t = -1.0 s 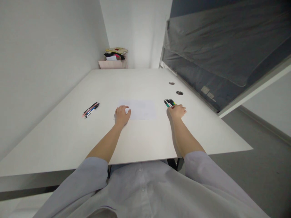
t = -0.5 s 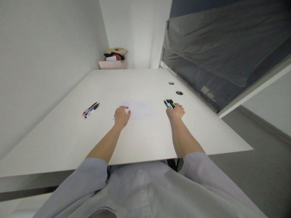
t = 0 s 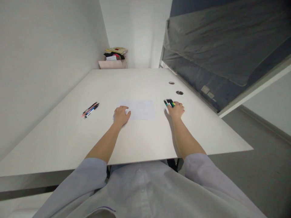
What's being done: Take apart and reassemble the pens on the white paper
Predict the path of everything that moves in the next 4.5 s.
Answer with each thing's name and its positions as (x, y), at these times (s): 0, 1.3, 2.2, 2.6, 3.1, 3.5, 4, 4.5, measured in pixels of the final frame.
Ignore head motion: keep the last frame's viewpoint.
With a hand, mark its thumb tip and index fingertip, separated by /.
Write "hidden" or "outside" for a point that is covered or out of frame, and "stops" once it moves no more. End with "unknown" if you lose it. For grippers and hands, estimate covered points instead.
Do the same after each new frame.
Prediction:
white pen with black grip: (92, 111) (92, 111) (92, 111) (99, 111) (128, 111) (134, 113) (139, 111) (140, 110)
left hand: (129, 112)/(128, 109) (124, 116)/(123, 112) (99, 114)/(96, 111) (99, 114)/(98, 111) (129, 112)/(130, 110) (133, 113)/(134, 109) (129, 112)/(131, 111) (132, 111)/(130, 110)
right hand: (169, 105)/(173, 103) (151, 116)/(149, 114) (151, 114)/(150, 110) (151, 114)/(150, 111) (148, 113)/(146, 111) (140, 117)/(137, 116) (148, 110)/(147, 110) (149, 110)/(149, 109)

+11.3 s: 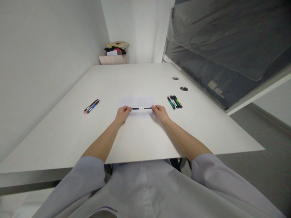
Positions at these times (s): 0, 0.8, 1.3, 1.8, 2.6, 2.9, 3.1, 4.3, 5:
left hand: (131, 107)/(131, 111) (131, 107)/(131, 111) (133, 109)/(132, 108) (136, 110)/(134, 111) (132, 109)/(133, 110) stops
right hand: (151, 105)/(153, 112) (151, 105)/(153, 112) (151, 108)/(151, 107) (150, 109)/(148, 108) (149, 109)/(148, 108) (149, 109)/(148, 108) (150, 109)/(148, 108) stops

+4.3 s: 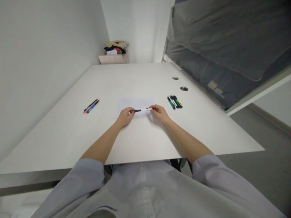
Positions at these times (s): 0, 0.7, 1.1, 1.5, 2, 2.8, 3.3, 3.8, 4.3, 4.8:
white pen with black grip: (144, 110) (146, 109) (157, 103) (148, 108) stops
thin pen ink refill: hidden (134, 110) (131, 107) (135, 109) (138, 110) (146, 111) stops
left hand: (134, 113)/(135, 112) (133, 111)/(134, 111) (127, 109)/(128, 109) (130, 110)/(132, 110) (132, 111)/(134, 111) (134, 113)/(136, 113) (141, 115)/(142, 115) (134, 112)/(134, 110) (136, 113)/(135, 113) (133, 115)/(128, 107)
right hand: (150, 110)/(148, 109) (152, 110)/(150, 108) (162, 105)/(161, 103) (153, 108)/(152, 107) (154, 109)/(152, 107) (149, 111)/(147, 112) (143, 115)/(141, 115) (145, 115)/(145, 115) (145, 116)/(144, 116) (150, 114)/(154, 106)

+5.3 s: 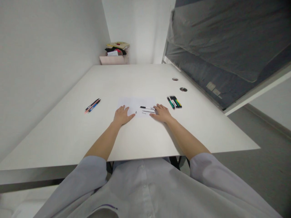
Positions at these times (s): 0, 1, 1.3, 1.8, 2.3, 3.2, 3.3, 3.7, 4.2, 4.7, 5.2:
left hand: (134, 114)/(128, 108) (134, 114)/(128, 108) (134, 115)/(128, 108) (134, 114)/(128, 108) (140, 114)/(142, 112) (140, 112)/(141, 113) (139, 112)/(140, 113) (139, 112)/(140, 114) (141, 112)/(142, 113) (142, 113)/(142, 108) (136, 113)/(136, 114)
right hand: (150, 114)/(153, 107) (150, 114)/(153, 107) (150, 114)/(154, 107) (150, 114)/(153, 107) (150, 110)/(150, 108) (148, 112)/(147, 113) stops

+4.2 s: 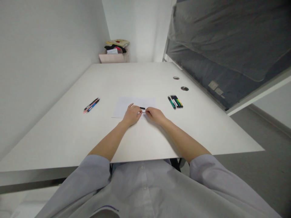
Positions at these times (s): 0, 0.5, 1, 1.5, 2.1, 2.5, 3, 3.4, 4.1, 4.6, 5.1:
white pen with black grip: (145, 108) (145, 108) (145, 108) (145, 108) (145, 108) (145, 108) (145, 108) (148, 109) (154, 108) (152, 108) (147, 110)
thin pen ink refill: (145, 112) (146, 112) (148, 112) (146, 112) (145, 113) (144, 112) (143, 113) (138, 111) (136, 108) (137, 109) (137, 111)
left hand: (141, 113)/(142, 113) (142, 114)/(142, 108) (136, 113)/(136, 114) (139, 114)/(141, 113) (140, 113)/(142, 112) (141, 114)/(143, 114) (139, 114)/(141, 114) (134, 112)/(135, 112) (131, 110)/(132, 110) (133, 111)/(134, 111) (136, 112)/(137, 112)
right hand: (147, 112)/(145, 113) (146, 113)/(144, 113) (147, 113)/(145, 113) (146, 113)/(144, 113) (146, 114)/(144, 114) (146, 114)/(143, 115) (144, 113)/(143, 113) (150, 111)/(149, 109) (155, 108)/(152, 107) (153, 109)/(150, 108) (149, 112)/(146, 110)

